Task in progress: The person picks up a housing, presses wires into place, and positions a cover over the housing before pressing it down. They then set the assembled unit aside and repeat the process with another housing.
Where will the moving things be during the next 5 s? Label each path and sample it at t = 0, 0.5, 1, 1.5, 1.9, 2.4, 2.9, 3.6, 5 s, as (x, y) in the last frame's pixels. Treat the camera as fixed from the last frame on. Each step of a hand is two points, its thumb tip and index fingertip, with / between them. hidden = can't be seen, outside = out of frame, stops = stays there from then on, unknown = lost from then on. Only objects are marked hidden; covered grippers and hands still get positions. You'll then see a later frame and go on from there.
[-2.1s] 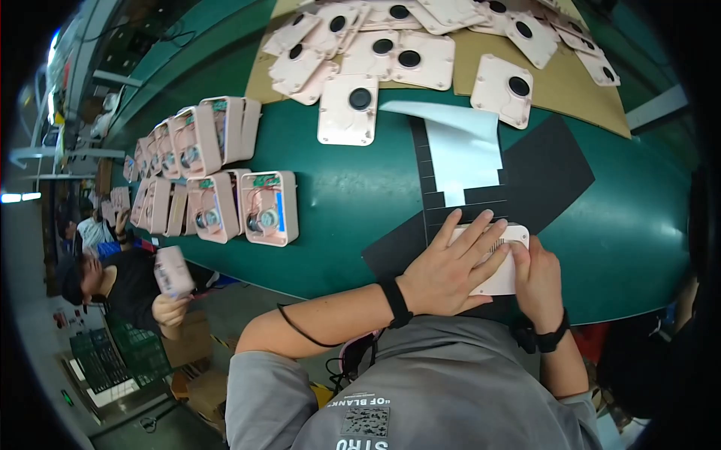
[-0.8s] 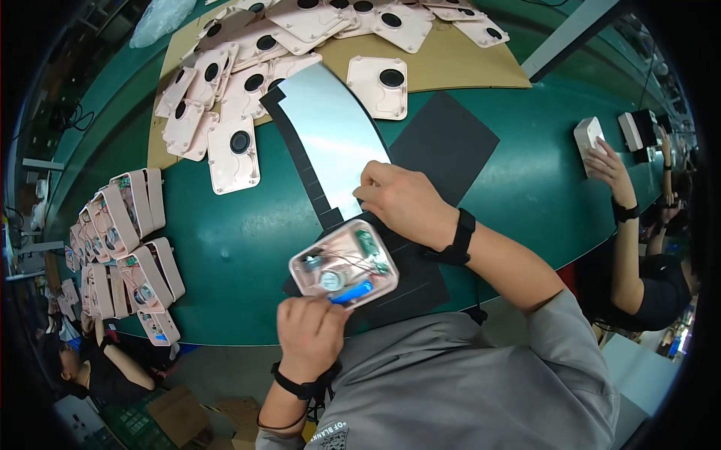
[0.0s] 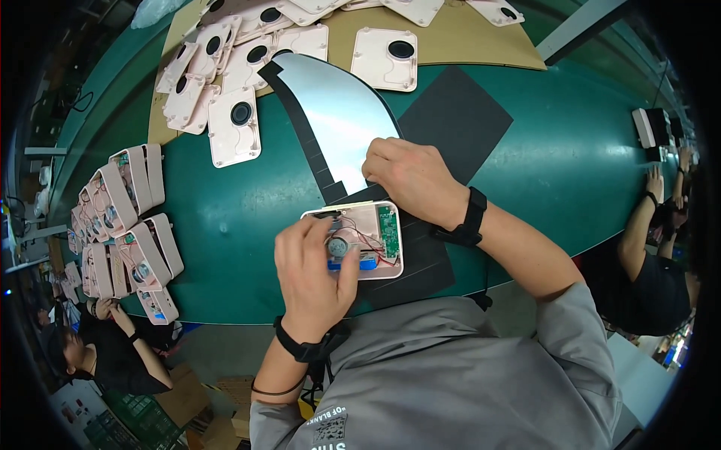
pink speaker housing: (353, 241) (351, 242) (383, 212) (383, 216) (383, 213) (374, 208) (388, 206) (384, 215) (383, 215)
small black foam strip: hidden (378, 200) (433, 251) (388, 239) hidden hidden hidden (390, 243) hidden
left hand: (347, 248)/(332, 229) (362, 252)/(345, 252) (397, 245)/(375, 234) (378, 247)/(379, 239) (382, 245)/(383, 236) (367, 237)/(363, 230) (381, 240)/(381, 229) (381, 247)/(382, 238) (374, 246)/(382, 237)
right hand: (378, 179)/(372, 172) (395, 190)/(391, 192) (449, 243)/(445, 247) (398, 241)/(400, 235) (392, 241)/(391, 226) (376, 244)/(385, 234) (401, 240)/(397, 230) (402, 241)/(397, 236) (400, 244)/(401, 241)

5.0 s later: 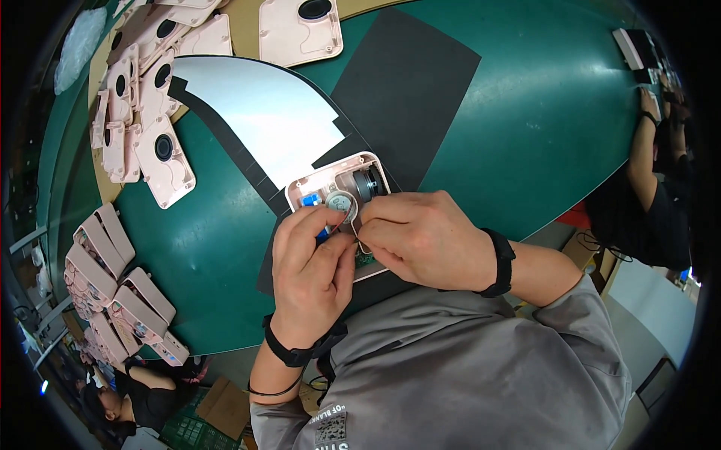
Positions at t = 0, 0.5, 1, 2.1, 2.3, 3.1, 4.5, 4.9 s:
pink speaker housing: (341, 216) (338, 214) (352, 229) (358, 215) (360, 217) (364, 210) (376, 221) (381, 240)
pink back cover: (301, 29) (301, 29) (301, 29) (301, 29) (301, 29) (301, 29) (524, 171) (414, 317)
left hand: (345, 247)/(348, 239) (345, 243)/(346, 237) (353, 287)/(325, 257) (351, 225)/(318, 186) (352, 225)/(323, 192) (356, 232)/(371, 209) (368, 239)/(321, 194) (395, 313)/(342, 254)
right hand: (373, 240)/(372, 238) (368, 237)/(374, 228) (396, 201)/(394, 182) (388, 236)/(376, 220) (378, 223)/(363, 201) (386, 212)/(388, 203) (563, 124)/(547, 124) (407, 297)/(402, 284)

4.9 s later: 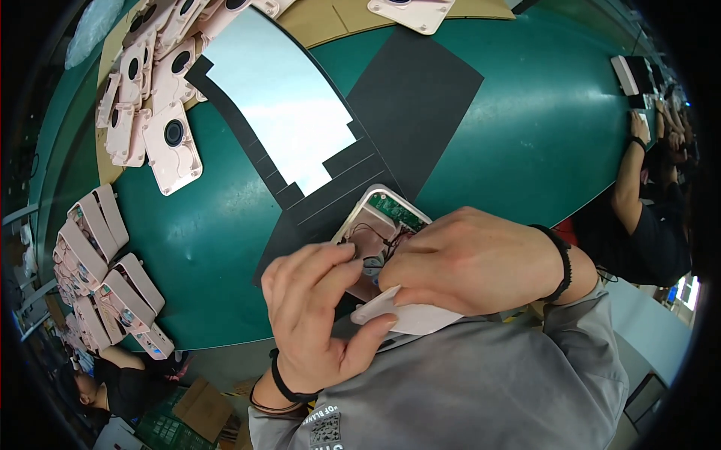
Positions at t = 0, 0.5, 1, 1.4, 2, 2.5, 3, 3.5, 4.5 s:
pink speaker housing: (381, 240) (381, 240) (369, 235) (371, 223) (367, 213) (367, 212) (378, 219) (373, 233) (536, 134)
pink back cover: (411, 312) (472, 254) (413, 309) (385, 278) (369, 233) (369, 225) (385, 215) (375, 236) (550, 130)
left hand: (390, 312)/(347, 247) (376, 287)/(335, 230) (398, 316)/(384, 280) (366, 309)/(359, 292) (328, 268)/(331, 271) (325, 257)/(318, 281) (373, 253)/(356, 216) (399, 289)/(398, 228) (183, 303)/(132, 338)
right hand: (404, 294)/(399, 282) (480, 200)/(478, 208) (391, 295)/(367, 257) (422, 239)/(419, 231) (430, 224)/(427, 205) (426, 218)/(423, 194) (419, 209)/(423, 189) (408, 221)/(427, 221) (560, 148)/(540, 149)

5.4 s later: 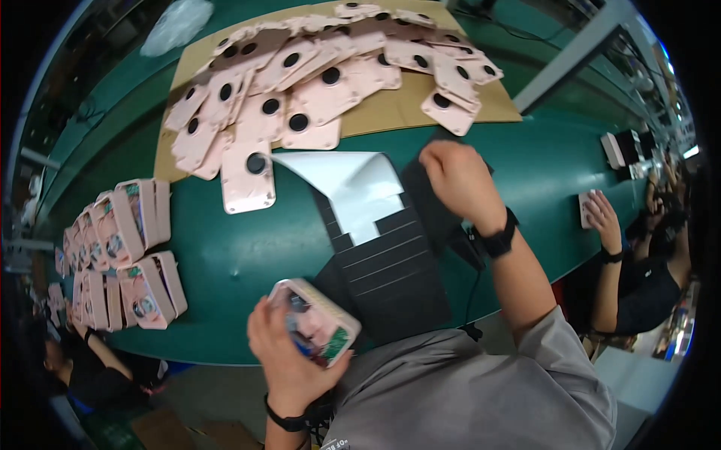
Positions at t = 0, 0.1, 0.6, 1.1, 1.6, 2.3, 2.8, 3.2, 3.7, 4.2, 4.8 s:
pink speaker housing: (313, 322) (370, 295) (392, 275) (404, 267) (422, 260) (408, 246) (403, 240) (408, 238) (410, 258) (434, 264) (590, 182)
pink back cover: (448, 112) (445, 114) (480, 148) (486, 212) (488, 219) (422, 262) (409, 249) (412, 244) (414, 261) (436, 260) (596, 180)
left hand: (339, 353)/(279, 302) (385, 326)/(343, 265) (395, 337)/(346, 252) (394, 316)/(357, 246) (409, 300)/(380, 236) (373, 300)/(371, 302) (367, 288)/(367, 294) (369, 285)/(359, 281) (418, 323)/(428, 270) (416, 315)/(379, 250) (174, 351)/(139, 345)
right hand: (427, 161)/(429, 160) (447, 124)/(455, 114) (504, 161)/(501, 151) (512, 231)/(508, 217) (513, 226)/(507, 214) (453, 268)/(445, 249) (444, 256)/(441, 237) (442, 250)/(439, 228) (429, 260)/(438, 262) (476, 234)/(468, 235) (506, 153)/(505, 147)

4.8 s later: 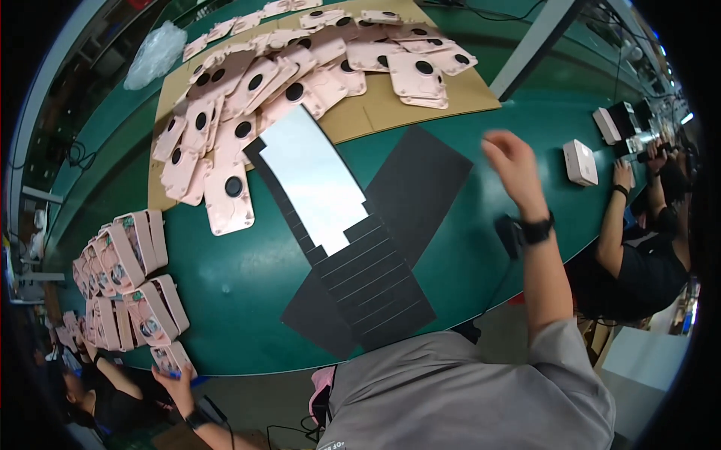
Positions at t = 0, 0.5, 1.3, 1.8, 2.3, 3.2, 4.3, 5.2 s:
pink speaker housing: (172, 360) (330, 296) (368, 269) (376, 266) (375, 264) (383, 264) stops
pink back cover: (416, 75) (420, 62) (467, 228) (459, 237) stops
left hand: (184, 366)/(151, 362) (345, 335)/(279, 273) (391, 312)/(328, 250) (378, 327)/(313, 265) (385, 301)/(346, 234) (373, 278)/(370, 244) (372, 276)/(384, 264) (370, 274)/(384, 261)
right hand: (485, 144)/(485, 137) (417, 77)/(430, 74) (483, 254)/(484, 264) (405, 258)/(412, 228) (384, 293)/(378, 278) (389, 268)/(387, 256) (427, 285)/(422, 281) (420, 277)/(420, 273)

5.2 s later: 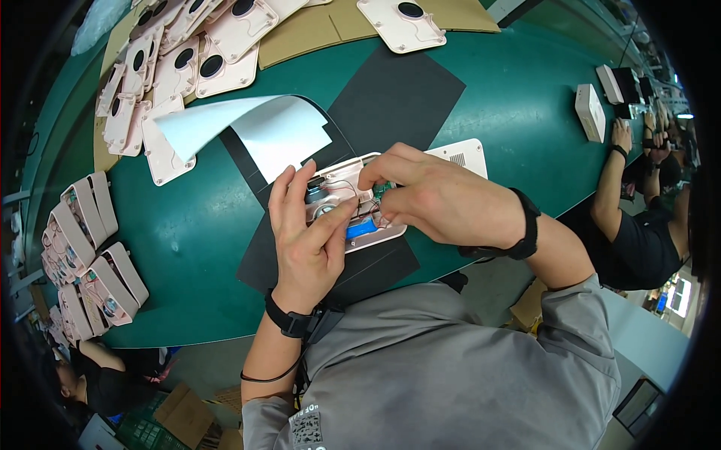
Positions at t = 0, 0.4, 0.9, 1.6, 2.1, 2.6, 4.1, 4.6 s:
pink back cover: (454, 169) (454, 169) (454, 169) (454, 169) (441, 171) (473, 186) (343, 215) (346, 210)
left hand: (336, 217)/(353, 202) (338, 218)/(354, 203) (342, 218)/(354, 202) (340, 223)/(349, 196) (348, 232)/(287, 184) (351, 239)/(290, 189) (299, 242)/(292, 250) (305, 235)/(292, 235)
right hand: (399, 222)/(399, 217) (379, 223)/(377, 209) (372, 230)/(370, 212) (383, 203)/(386, 189) (418, 192)/(427, 166) (494, 166)/(497, 155) (396, 196)/(391, 174) (394, 184)/(392, 164)

